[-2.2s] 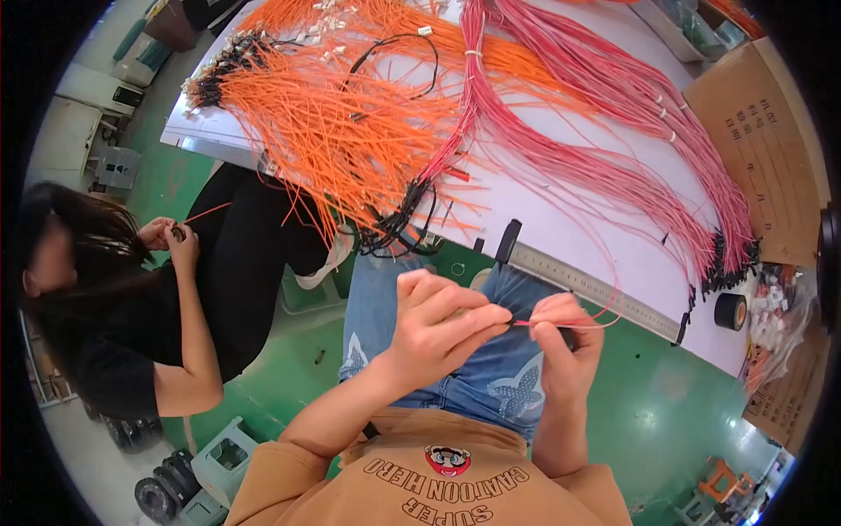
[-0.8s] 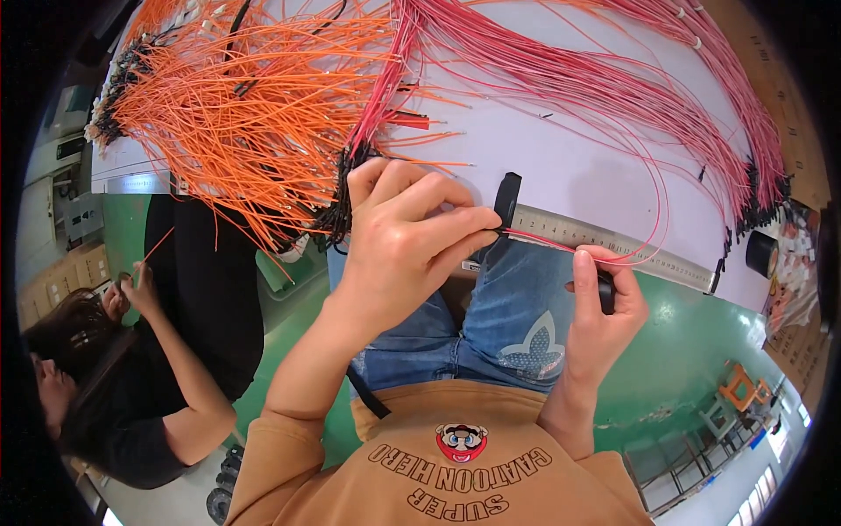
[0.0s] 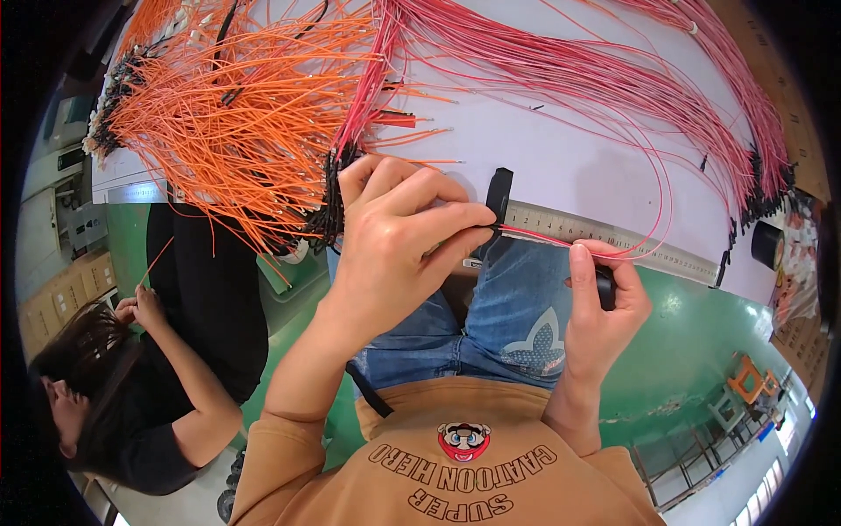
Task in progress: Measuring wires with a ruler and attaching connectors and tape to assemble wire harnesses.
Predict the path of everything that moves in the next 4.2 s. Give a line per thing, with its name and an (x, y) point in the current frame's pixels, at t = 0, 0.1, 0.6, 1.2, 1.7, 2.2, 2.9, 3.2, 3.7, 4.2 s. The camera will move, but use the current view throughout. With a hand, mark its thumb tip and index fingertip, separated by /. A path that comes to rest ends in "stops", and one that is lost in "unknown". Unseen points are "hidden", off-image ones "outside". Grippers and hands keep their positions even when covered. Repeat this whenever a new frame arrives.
black electrical tape roll: (605, 287) (603, 287) (601, 285) (599, 284) (506, 386) (466, 428) (467, 381) (443, 402) (462, 401) (448, 407)
pink and white wire pair with connector: (631, 255) (632, 253) (637, 250) (640, 249) (566, 326) (527, 377) (503, 347) (487, 374) (487, 365) (457, 347)
left hand: (475, 240)/(480, 218) (474, 240)/(479, 218) (473, 238)/(478, 216) (547, 244)/(550, 238) (472, 372)/(471, 361) (452, 402)/(445, 398) (433, 406)/(421, 399) (431, 428)/(407, 414) (427, 411)/(411, 402) (420, 409)/(416, 407)
right hand: (580, 247)/(580, 244) (580, 246)/(580, 243) (577, 244)/(578, 242) (572, 246)/(575, 244) (589, 418)/(476, 297) (496, 485)/(446, 327) (462, 383)/(453, 384) (438, 403)/(433, 405) (437, 402)/(432, 403) (456, 421)/(458, 410)

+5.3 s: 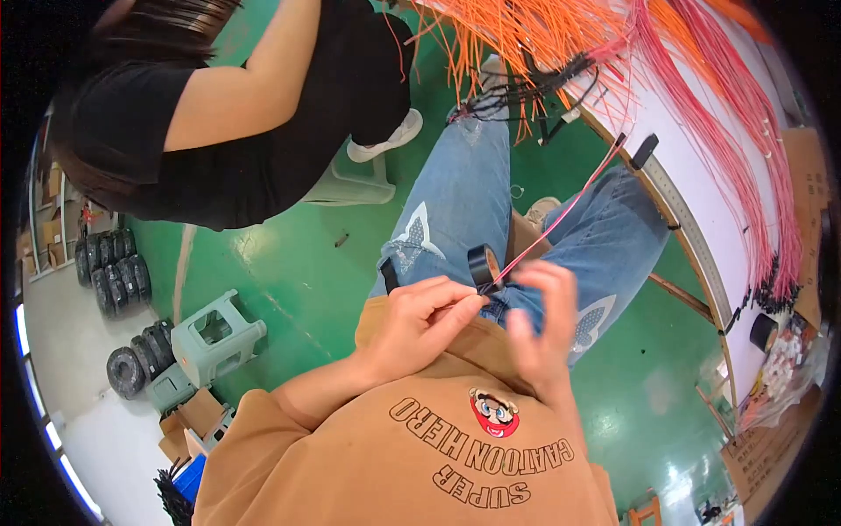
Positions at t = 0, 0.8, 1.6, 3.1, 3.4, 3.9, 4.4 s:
black electrical tape roll: (485, 266) (484, 273) (472, 257) (520, 257) (498, 246) (501, 211) (518, 263)
pink and white wire pair with connector: (549, 230) (543, 216) (531, 211) (536, 192) (538, 185) (569, 145) (542, 184)
left hand: (476, 306)/(475, 298) (475, 300)/(482, 297) (467, 292)/(477, 295) (468, 289)/(468, 270) (469, 279)/(472, 262) (474, 275)/(478, 257) (478, 261)/(478, 255)
right hand: (520, 312)/(524, 278) (482, 291)/(503, 231) (532, 291)/(546, 252) (491, 252)/(521, 241) (510, 270)/(511, 229) (496, 218)/(522, 203) (505, 268)/(528, 264)

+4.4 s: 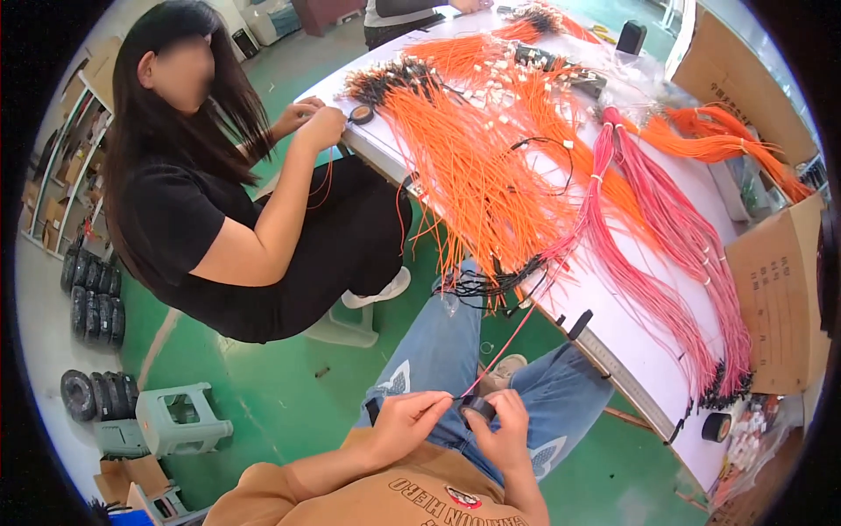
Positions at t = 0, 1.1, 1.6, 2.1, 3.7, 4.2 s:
black electrical tape roll: (478, 412) (491, 397) (498, 371) (494, 393) (509, 343) (508, 376)
pink and white wire pair with connector: (502, 352) (513, 341) (520, 329) (507, 342) (534, 312) (517, 338)
left hand: (447, 409)/(448, 405) (456, 401)/(459, 397) (465, 401)/(465, 394) (462, 385)/(460, 384) (489, 389)/(494, 376) (483, 369)/(484, 370)
right hand: (468, 415)/(486, 412) (499, 392)/(510, 370) (488, 366)/(507, 364) (485, 394)/(500, 387) (504, 332)/(522, 332) (495, 381)/(514, 372)

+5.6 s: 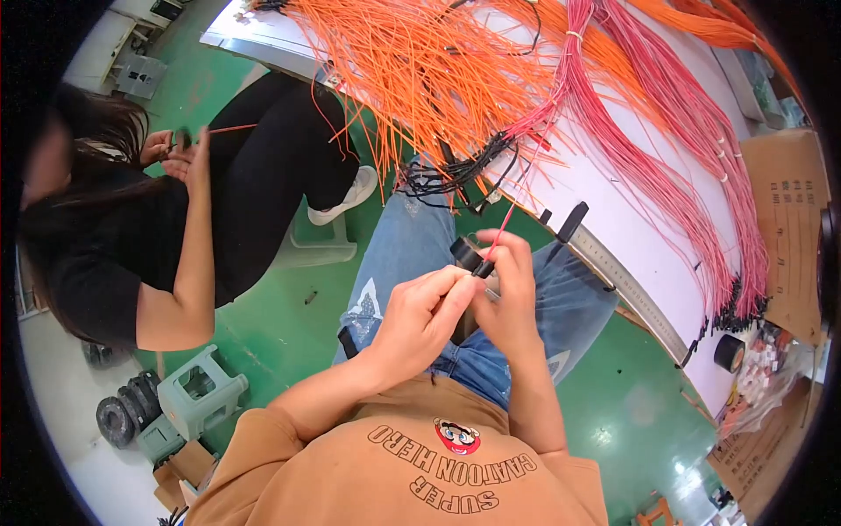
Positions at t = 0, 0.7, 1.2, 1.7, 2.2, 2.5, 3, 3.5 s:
black electrical tape roll: (469, 255) (458, 253) (485, 248) (477, 247) (489, 230) (482, 228) (496, 206) (575, 207)
pink and white wire pair with connector: (499, 233) (481, 212) (477, 212) (465, 219) (508, 229) (501, 218) (515, 218) (598, 179)
left hand: (469, 290)/(474, 288) (441, 272)/(452, 281) (429, 243)/(437, 239) (435, 232)/(435, 248) (483, 259)/(495, 269) (479, 243)/(488, 261) (490, 263)/(497, 248) (579, 233)/(597, 245)
right hand: (467, 278)/(480, 256) (447, 266)/(468, 245) (479, 249)/(504, 234) (467, 260)/(496, 250) (508, 264)/(527, 233) (471, 250)/(492, 223) (516, 207)/(539, 192) (614, 155)/(589, 125)

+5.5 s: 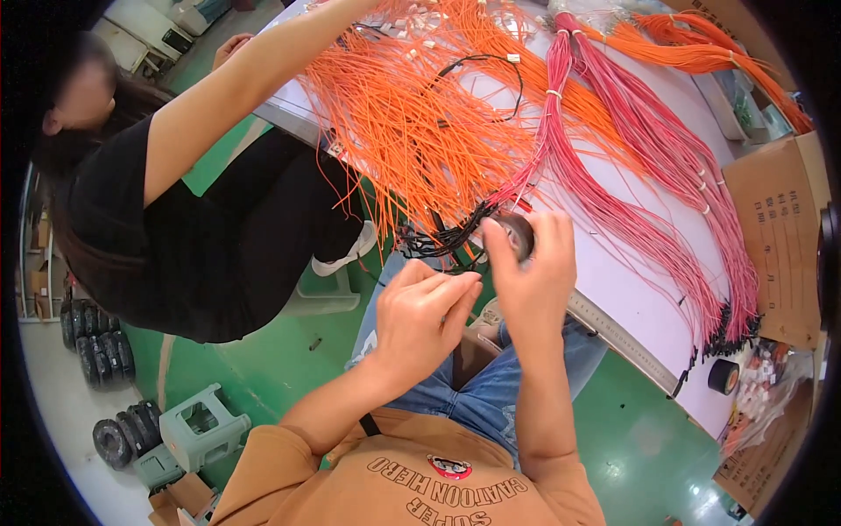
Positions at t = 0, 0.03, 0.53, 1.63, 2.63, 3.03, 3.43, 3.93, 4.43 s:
black electrical tape roll: (510, 237) (500, 229) (499, 267) (523, 249) (529, 228) (499, 219) (539, 218) (506, 213) (519, 193)
pink and white wire pair with connector: (474, 264) (475, 264) (490, 249) (493, 241) (497, 234) (514, 233) (504, 216) (519, 218) (505, 224)
left hand: (473, 280)/(470, 268) (477, 283)/(476, 270) (474, 261)/(480, 270) (483, 248)/(482, 246) (487, 249)/(487, 243) (504, 245)/(509, 253) (496, 231)/(492, 224) (509, 226)/(518, 233) (506, 237)/(504, 233)
right hand: (495, 232)/(517, 229) (494, 216)/(515, 212) (485, 272)/(509, 261) (513, 248)/(544, 256) (516, 225)/(541, 224) (518, 250)/(527, 220) (521, 216)/(548, 218) (525, 228)/(525, 212) (507, 180)/(528, 174)

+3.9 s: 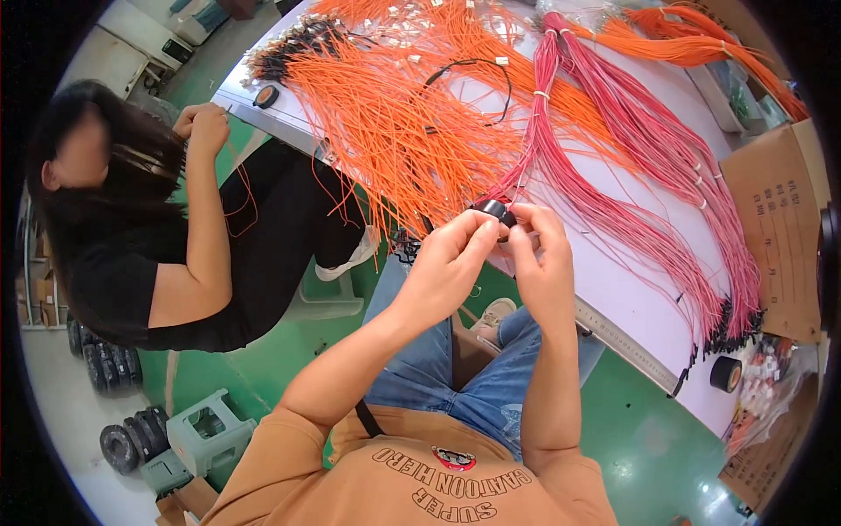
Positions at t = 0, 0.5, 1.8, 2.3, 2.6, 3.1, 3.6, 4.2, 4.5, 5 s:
black electrical tape roll: (493, 214) (505, 195) (519, 234) (532, 307) (546, 322) (649, 329) (615, 347) (567, 368) (506, 395) (522, 392)
pink and white wire pair with connector: (507, 220) (493, 226) (504, 214) (497, 206) (474, 241) hidden hidden hidden hidden hidden
pink and white wire pair with connector: hidden hidden hidden hidden hidden (640, 277) (622, 296) (574, 338) (568, 346) (573, 357)
left hand: (496, 228)/(506, 234) (493, 239)/(492, 235) (494, 224)/(492, 213) (484, 209)/(487, 218) (432, 278)/(442, 287) (341, 326)/(338, 321) (501, 396)/(506, 386) (458, 391)/(469, 397) (470, 372)/(478, 376) (465, 384)/(478, 383)
right hand: (512, 229)/(512, 213) (491, 182)/(513, 175) (511, 222)/(514, 219) (504, 305)/(494, 300) (532, 311)/(524, 300) (637, 316)/(643, 302) (634, 322)/(641, 318) (575, 342)/(570, 335) (514, 372)/(501, 359) (514, 373)/(504, 374)

